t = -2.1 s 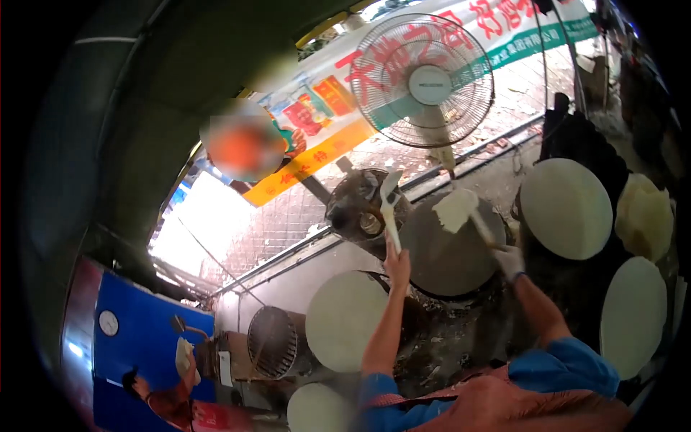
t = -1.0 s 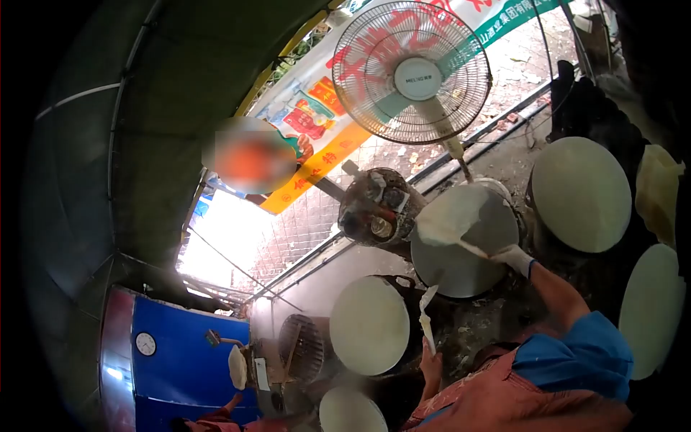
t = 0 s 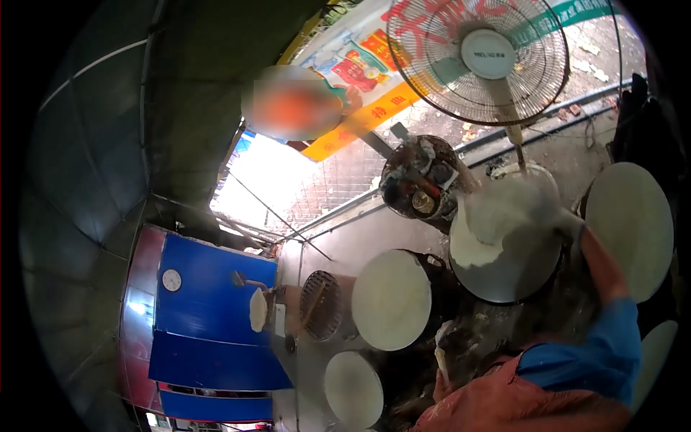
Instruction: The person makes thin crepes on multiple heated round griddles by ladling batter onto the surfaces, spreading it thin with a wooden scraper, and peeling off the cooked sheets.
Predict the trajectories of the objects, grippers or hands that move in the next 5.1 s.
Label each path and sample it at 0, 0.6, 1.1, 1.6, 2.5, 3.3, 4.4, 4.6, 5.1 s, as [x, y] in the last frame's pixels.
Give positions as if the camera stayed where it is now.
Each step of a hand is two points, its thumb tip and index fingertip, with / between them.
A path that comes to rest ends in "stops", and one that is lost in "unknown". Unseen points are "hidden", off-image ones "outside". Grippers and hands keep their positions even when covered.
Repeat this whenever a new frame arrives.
ladle with pale wooden handle: [441, 353] [436, 366] [436, 376] [412, 386] [418, 397] [449, 384] [435, 355] [446, 318] [455, 336]
long flat wooden scraper: [513, 210] [478, 248] [490, 269] [487, 325] [537, 295] [548, 223] [539, 273] [544, 273] [521, 316]
left hand: [452, 380]/[442, 369] [448, 395]/[437, 384] [445, 406]/[433, 393] [418, 413]/[411, 396] [419, 424]/[418, 420] [447, 407]/[443, 411] [433, 373]/[426, 382] [447, 335]/[439, 343] [459, 341]/[453, 357]
right hand: [538, 233]/[541, 233] [533, 235]/[529, 231] [546, 245]/[548, 242] [510, 357]/[515, 349] [543, 326]/[548, 324] [566, 267]/[569, 262] [558, 284]/[562, 284] [563, 291]/[568, 293] [532, 348]/[537, 346]

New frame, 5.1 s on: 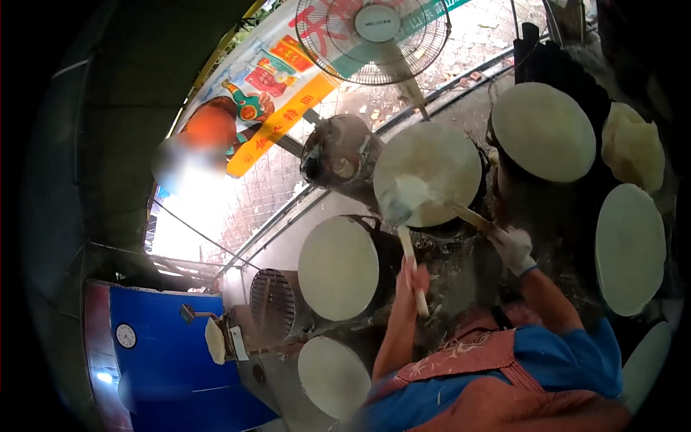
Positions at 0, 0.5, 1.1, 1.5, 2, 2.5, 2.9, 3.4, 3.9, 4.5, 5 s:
ladle with pale wooden handle: [408, 248] [438, 296] [555, 334] [546, 335] [491, 323] [454, 356] [402, 428] outside outside outside outside
long flat wooden scraper: [464, 213] [519, 217] [620, 370] [591, 316] [604, 231] [510, 93] [295, 224] [178, 314] [265, 266] outside outside
thin round crepe: [631, 248] [631, 248] [631, 248] [631, 248] [635, 258] [616, 152] [410, 216] [241, 344] [271, 312] stops
left hand: [414, 253]/[416, 272] [430, 318]/[425, 335] [541, 343]/[534, 357] [530, 345]/[527, 361] [477, 337]/[472, 354] [452, 366]/[457, 378] outside outside outside outside outside
right hand: [491, 238]/[495, 236] [532, 258]/[540, 258] [597, 409]/[600, 410] [595, 368]/[602, 367] [641, 273]/[643, 271] [604, 125]/[606, 126] [356, 164]/[356, 160] [199, 318]/[204, 317] [282, 278]/[290, 269] outside/[351, 431] outside

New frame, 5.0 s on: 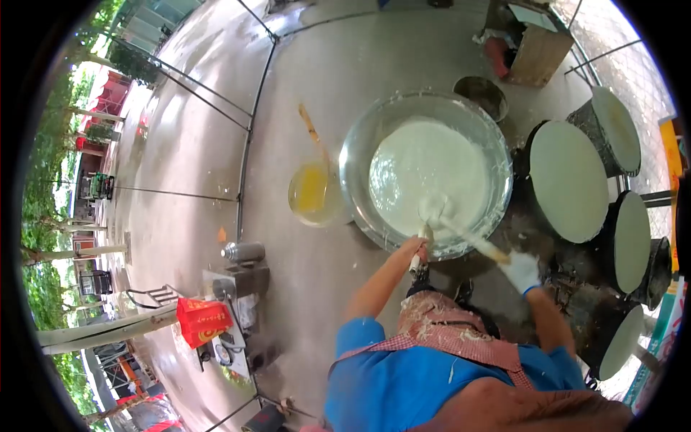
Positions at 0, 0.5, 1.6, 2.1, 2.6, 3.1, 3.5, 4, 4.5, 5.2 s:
ladle with pale wooden handle: [425, 232] [453, 143] [544, 422] outside outside [543, 426] [538, 429] [545, 421] [550, 404] [555, 394]
long flat wooden scraper: [475, 240] [568, 158] outside outside outside outside outside outside outside outside
left hand: [430, 234]/[424, 240] [436, 195]/[423, 203] [546, 417]/[544, 417] outside outside [547, 412]/[547, 419] [544, 415]/[545, 423] [543, 414]/[549, 414] [545, 398]/[552, 398] [547, 390]/[556, 390]
right hand: [502, 263]/[513, 261] [583, 241]/[596, 228] outside outside outside outside outside outside outside outside

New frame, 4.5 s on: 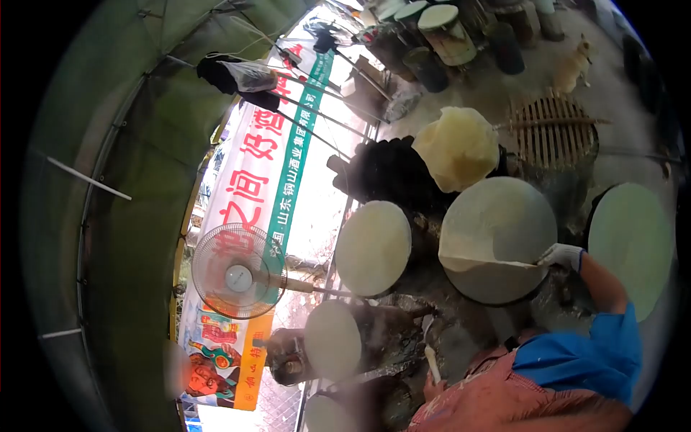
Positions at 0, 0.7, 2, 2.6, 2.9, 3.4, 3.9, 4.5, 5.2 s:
ladle with pale wooden handle: [431, 353] [429, 375] [385, 404] [401, 402] [423, 387] [451, 374] [442, 374] [421, 375] [478, 300]
long flat wooden scraper: [491, 262] [470, 242] [524, 327] [491, 329] [525, 296] [558, 283] [535, 280] [543, 258] [517, 299]
left hand: [442, 378]/[431, 365] [443, 394]/[428, 383] [383, 428]/[392, 410] [397, 427]/[400, 430] [416, 414]/[413, 421] [444, 398]/[437, 407] [435, 398]/[429, 409] [421, 383]/[416, 391] [481, 308]/[478, 312]
right hand: [538, 259]/[537, 256] [522, 234]/[522, 234] [525, 357]/[531, 353] [510, 344]/[516, 340] [533, 323]/[536, 320] [560, 311]/[563, 305] [547, 286]/[546, 276] [555, 273]/[559, 275] [536, 330]/[538, 325]

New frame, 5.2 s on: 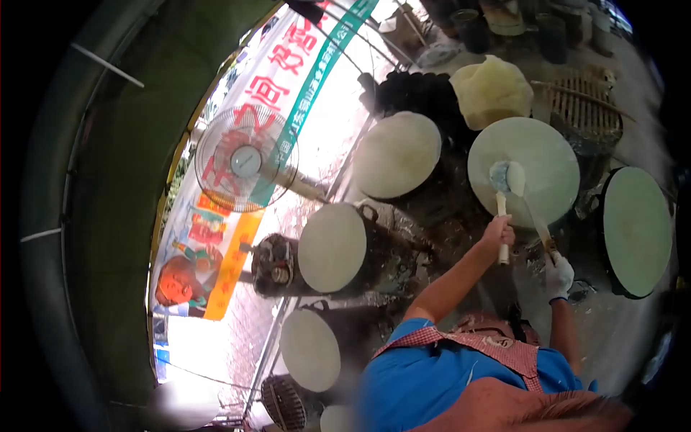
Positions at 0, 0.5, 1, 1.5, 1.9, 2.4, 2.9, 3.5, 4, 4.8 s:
ladle with pale wooden handle: [502, 208] [435, 263] [435, 402] outside [504, 393] [587, 365] [559, 378] [547, 367] [528, 335] [530, 320]
long flat wooden scraper: [537, 221] [462, 216] [381, 326] [412, 388] [638, 304] [633, 354] [648, 303] [602, 296] [663, 149] [599, 287]
thin round crepe: [636, 231] [636, 231] [636, 231] [636, 231] [647, 242] [657, 253] [657, 253] [648, 238] [659, 202] [638, 233]
left hand: [505, 217]/[500, 223] [432, 274]/[444, 265] [438, 403]/[442, 402] outside [492, 408]/[504, 400] [575, 377]/[587, 374] [548, 391]/[557, 391] [537, 381]/[530, 395] [519, 347]/[519, 353] [521, 335]/[529, 334]
right hand: [551, 258]/[553, 255] [512, 251]/[515, 240] [424, 301]/[423, 294] [455, 377]/[460, 367] [636, 331]/[637, 325] [633, 394]/[639, 385] [643, 354]/[642, 344] [646, 294]/[646, 291] unknown

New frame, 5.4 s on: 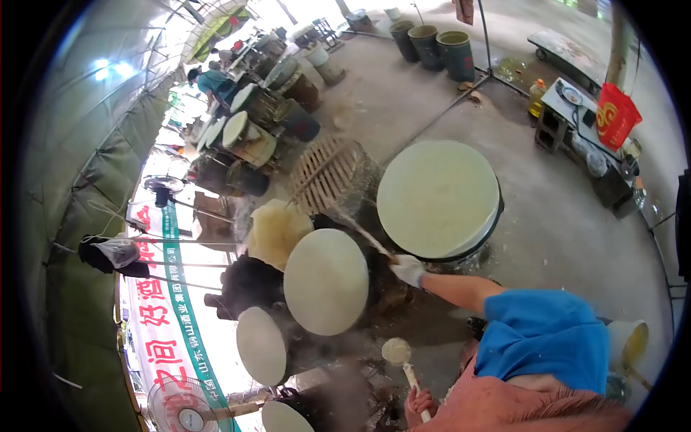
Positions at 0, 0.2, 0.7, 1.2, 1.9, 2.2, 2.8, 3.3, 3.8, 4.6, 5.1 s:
ladle with pale wooden handle: [409, 374] [412, 370] [404, 364] [395, 385] outside outside outside outside outside outside outside
long flat wooden scraper: [365, 235] [377, 236] [437, 202] [316, 225] [350, 430] outside outside outside outside hidden hidden
left hand: [411, 386]/[417, 383] [412, 385]/[415, 387] [407, 380]/[413, 368] [405, 392]/[414, 400] outside outside outside outside outside [507, 426]/[503, 427] outside
right hand: [397, 265]/[400, 266] [440, 260]/[436, 255] [463, 264]/[461, 261] [359, 256]/[356, 253] [352, 394]/[353, 391] outside outside outside outside outside unknown

